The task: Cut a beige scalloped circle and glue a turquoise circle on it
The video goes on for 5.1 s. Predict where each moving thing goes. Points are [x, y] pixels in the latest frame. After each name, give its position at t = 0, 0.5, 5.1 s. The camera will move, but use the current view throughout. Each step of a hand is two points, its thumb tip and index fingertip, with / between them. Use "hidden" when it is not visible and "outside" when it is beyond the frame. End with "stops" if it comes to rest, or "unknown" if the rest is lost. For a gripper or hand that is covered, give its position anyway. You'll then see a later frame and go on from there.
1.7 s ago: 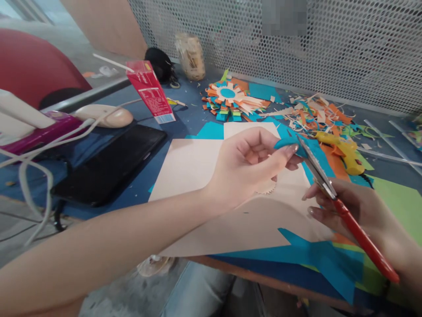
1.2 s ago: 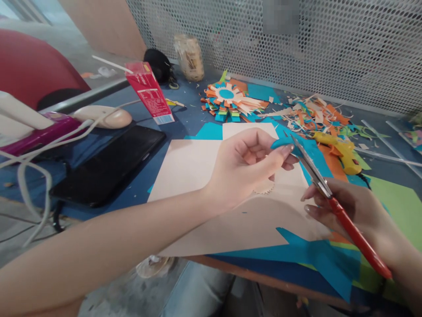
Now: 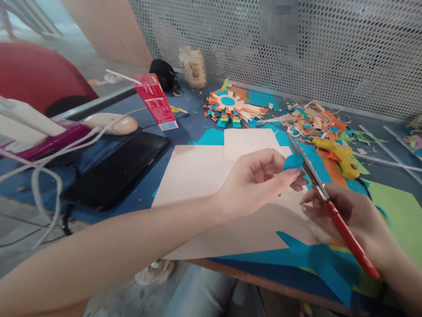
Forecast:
small turquoise paper piece: [293, 162] hidden [278, 149]
left hand: [316, 173]/[285, 180] [285, 148]/[291, 150] [282, 133]/[269, 141]

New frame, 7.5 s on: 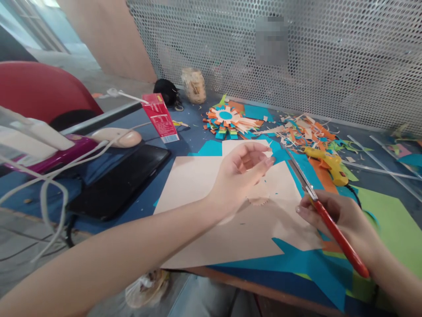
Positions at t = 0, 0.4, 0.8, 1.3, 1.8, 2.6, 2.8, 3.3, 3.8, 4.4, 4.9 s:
red and yellow handled scissors: [317, 204] [317, 204] [318, 204] [318, 204] [316, 204] [314, 209] [317, 208] [317, 208] [317, 210] [319, 213] [320, 214]
small turquoise paper piece: [276, 151] [275, 152] [278, 153] [278, 151] [277, 150] [270, 149] [275, 149] [275, 142] [272, 144] [274, 141] [277, 148]
left hand: [275, 160]/[269, 154] [282, 159]/[266, 153] [281, 161]/[267, 154] [280, 161]/[266, 153] [278, 158]/[268, 148] [269, 143]/[259, 135] [276, 148]/[267, 150] [270, 149]/[263, 141] [280, 158]/[265, 146] [277, 152]/[262, 144] [281, 164]/[271, 148]
right hand: [291, 212]/[301, 215] [292, 211]/[303, 214] [291, 213]/[304, 216] [291, 207]/[304, 215] [291, 212]/[305, 219] [289, 218]/[305, 223] [290, 215]/[304, 222] [291, 217]/[303, 223] [291, 220]/[305, 223] [291, 223]/[304, 224] [291, 223]/[300, 223]

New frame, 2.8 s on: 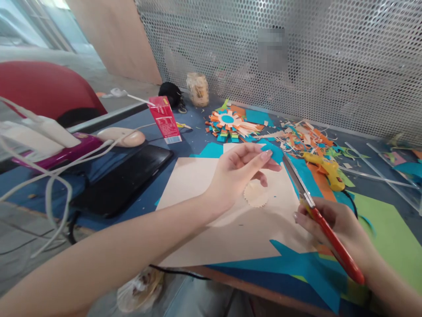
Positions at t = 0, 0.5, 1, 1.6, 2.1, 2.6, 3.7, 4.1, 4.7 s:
left hand: [276, 152]/[267, 154] [270, 153]/[263, 145] [279, 162]/[265, 150] [276, 156]/[262, 148] [280, 168]/[271, 152] [280, 167]/[271, 148] [284, 163]/[270, 149] [282, 159]/[268, 163] [280, 162]/[270, 166]
right hand: [288, 217]/[302, 225] [289, 220]/[300, 226] [288, 222]/[302, 226] [289, 225]/[301, 227] [289, 225]/[297, 226] [288, 226]/[299, 228] [289, 221]/[304, 229] stops

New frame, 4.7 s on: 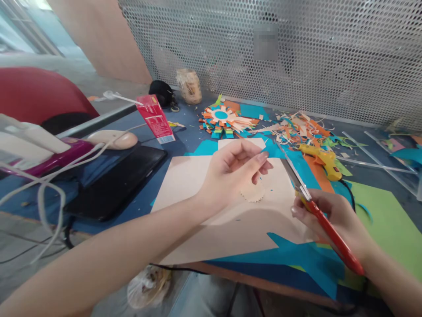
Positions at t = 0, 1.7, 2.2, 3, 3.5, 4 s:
small turquoise paper piece: [272, 150] [264, 144] [263, 144] [271, 150] [270, 151] [270, 153]
left hand: [271, 155]/[262, 160] [264, 148]/[255, 146] [268, 153]/[261, 135] [270, 159]/[262, 153] stops

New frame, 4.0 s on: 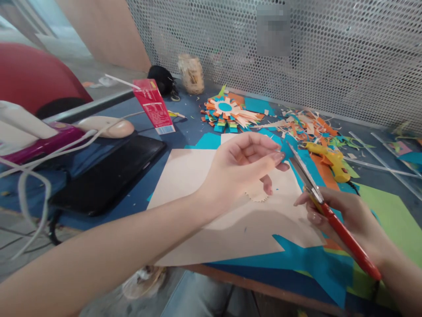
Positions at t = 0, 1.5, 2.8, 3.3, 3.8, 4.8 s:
red and yellow handled scissors: [325, 207] [322, 207] [314, 203] [326, 201] [318, 209] [321, 211]
small turquoise paper piece: [285, 150] [283, 154] [274, 144] [281, 139] [286, 150] [286, 152]
left hand: [282, 155]/[277, 150] [301, 159]/[276, 166] [289, 153]/[272, 147] [278, 143]/[286, 129] [281, 154]/[278, 154] [290, 154]/[272, 150]
right hand: [304, 210]/[303, 214] [300, 208]/[303, 216] [296, 204]/[300, 209] [303, 198]/[300, 202] [301, 206]/[299, 207] [301, 210]/[300, 212]

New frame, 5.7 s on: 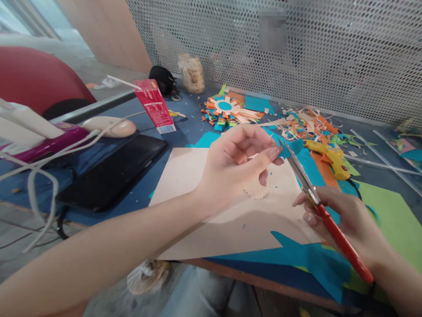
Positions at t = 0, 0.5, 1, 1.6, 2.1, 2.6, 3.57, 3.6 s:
left hand: [289, 151]/[271, 146] [291, 151]/[272, 147] [293, 157]/[274, 150] [293, 152]/[278, 146] [293, 151]/[280, 149] [294, 155]/[278, 161] [302, 160]/[274, 170] [303, 158]/[274, 170]
right hand: [300, 208]/[301, 213] [299, 208]/[303, 217] [298, 208]/[301, 217] [297, 209]/[300, 214] [301, 207]/[299, 212] [301, 209]/[302, 218] [299, 211]/[307, 225] [299, 211]/[307, 225]

